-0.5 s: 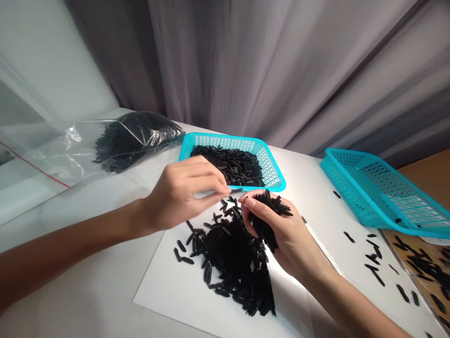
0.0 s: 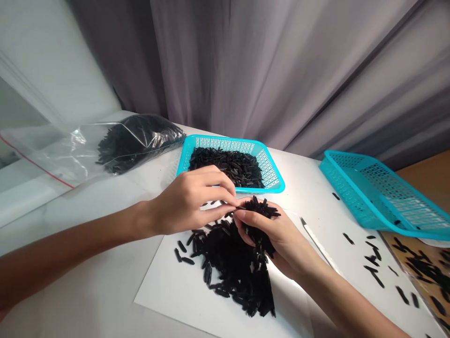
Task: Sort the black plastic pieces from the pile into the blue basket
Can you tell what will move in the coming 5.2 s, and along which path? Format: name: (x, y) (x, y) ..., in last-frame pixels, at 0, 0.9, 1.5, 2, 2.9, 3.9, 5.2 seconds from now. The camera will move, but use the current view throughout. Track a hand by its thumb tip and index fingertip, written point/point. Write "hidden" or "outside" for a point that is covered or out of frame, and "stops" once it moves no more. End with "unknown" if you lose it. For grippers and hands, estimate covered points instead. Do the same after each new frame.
pile of black plastic pieces: (233, 263) (233, 263) (233, 263) (233, 269) (237, 279) (232, 268) (225, 262)
left hand: (236, 206)/(240, 208) (234, 199)/(232, 201) (226, 181)/(227, 164) (224, 230)/(230, 217) (226, 278)/(233, 202) (199, 290)/(222, 209) (217, 239)/(219, 221)
right hand: (235, 209)/(237, 215) (240, 204)/(243, 211) (244, 192)/(238, 204) (217, 252)/(215, 229) (227, 229)/(226, 210) outside/(256, 233) (216, 229)/(219, 216)

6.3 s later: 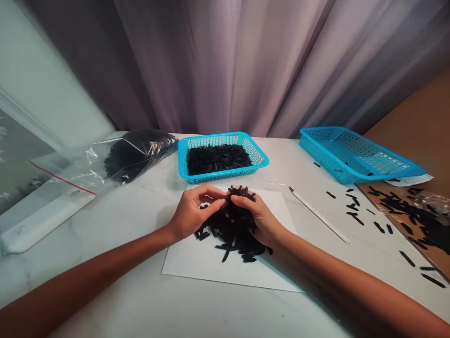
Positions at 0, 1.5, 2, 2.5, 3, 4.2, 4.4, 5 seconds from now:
handful of black plastic pieces: (241, 205) (246, 209) (244, 210) (243, 211) (246, 213) (249, 216) (249, 216) (245, 210)
left hand: (228, 201)/(228, 197) (226, 208)/(226, 203) (226, 206)/(219, 196) (223, 197)/(221, 196) (226, 199)/(225, 208) (226, 202)/(226, 215) (225, 203)/(226, 218) (229, 199)/(233, 196)
right hand: (231, 198)/(230, 196) (228, 206)/(232, 202) (229, 204)/(231, 202) (229, 201)/(230, 202) (231, 202)/(232, 202) (235, 204)/(233, 205) (234, 204)/(233, 207) (226, 205)/(228, 208)

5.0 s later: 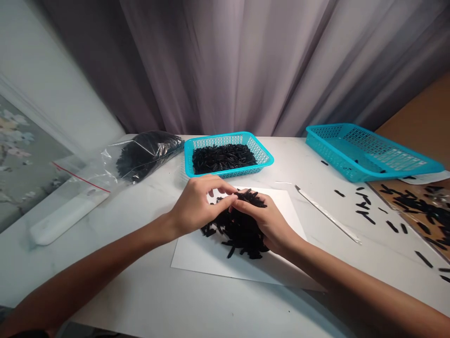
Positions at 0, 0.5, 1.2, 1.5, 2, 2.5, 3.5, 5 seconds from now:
handful of black plastic pieces: (248, 207) (250, 206) (248, 206) (248, 207) (253, 206) (257, 206) (287, 180) hidden
left hand: (233, 196)/(237, 193) (228, 196)/(230, 197) (233, 202)/(235, 195) (233, 203)/(239, 192) (239, 204)/(227, 199) (235, 205)/(228, 196) (233, 202)/(228, 202) (231, 200)/(225, 199)
right hand: (230, 201)/(232, 205) (235, 194)/(236, 200) (233, 198)/(235, 204) (233, 198)/(235, 205) (235, 200)/(235, 200) (237, 200)/(238, 200) (285, 159)/(280, 165) (257, 171)/(249, 180)

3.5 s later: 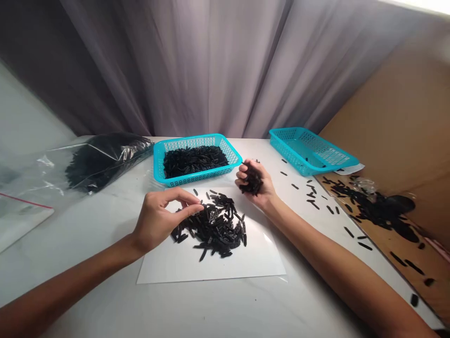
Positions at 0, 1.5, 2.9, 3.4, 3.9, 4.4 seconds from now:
left hand: (201, 205)/(197, 206) (201, 203)/(195, 203) (203, 205)/(199, 203) (208, 216)/(204, 210) (207, 220)/(206, 219) (209, 222)/(205, 220)
right hand: (248, 160)/(245, 165) (226, 172)/(220, 181) (230, 200)/(227, 200) (215, 215)/(212, 217) (216, 219)/(214, 219) (216, 221)/(214, 220)

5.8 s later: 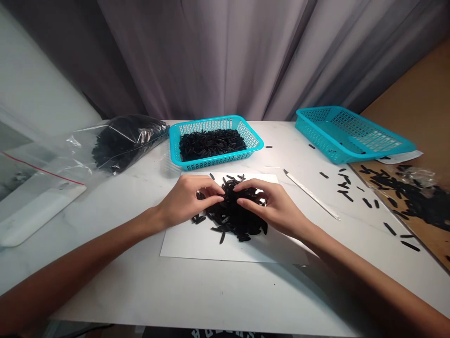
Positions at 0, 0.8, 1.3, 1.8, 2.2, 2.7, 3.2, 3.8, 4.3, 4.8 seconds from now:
left hand: (224, 198)/(225, 197) (232, 203)/(229, 200) (231, 202)/(231, 200) (205, 158)/(202, 153) (240, 209)/(241, 193) (232, 201)/(231, 196) (233, 203)/(231, 201) (234, 206)/(235, 205) (236, 209)/(237, 205) (237, 210)/(235, 204)
right hand: (238, 198)/(234, 193) (238, 199)/(237, 207) (238, 201)/(236, 202) (243, 192)/(238, 187) (244, 199)/(246, 189) (238, 199)/(236, 195) (238, 200)/(237, 199) (241, 202)/(238, 201) (240, 205)/(237, 209) (244, 206)/(240, 214)

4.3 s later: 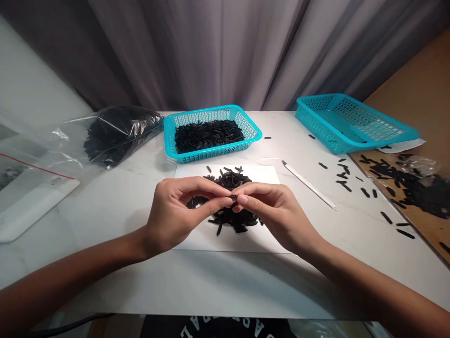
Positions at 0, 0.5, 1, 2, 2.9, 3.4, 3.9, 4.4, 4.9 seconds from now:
black plastic piece: (233, 198) (235, 198) (237, 205) (238, 213) (269, 170) hidden hidden hidden hidden
left hand: (230, 201)/(231, 197) (231, 202)/(229, 196) (230, 210)/(233, 208) (235, 221)/(235, 218) (231, 203)/(232, 189) (239, 204)/(236, 199) (226, 194)/(230, 195) (230, 191)/(231, 200) (228, 185)/(231, 193)
right hand: (235, 197)/(232, 201) (238, 198)/(235, 206) (240, 203)/(237, 208) (241, 211)/(237, 220) (276, 157)/(277, 147) (245, 192)/(251, 184) (238, 193)/(233, 186) (237, 194)/(236, 196) (263, 166)/(261, 172)

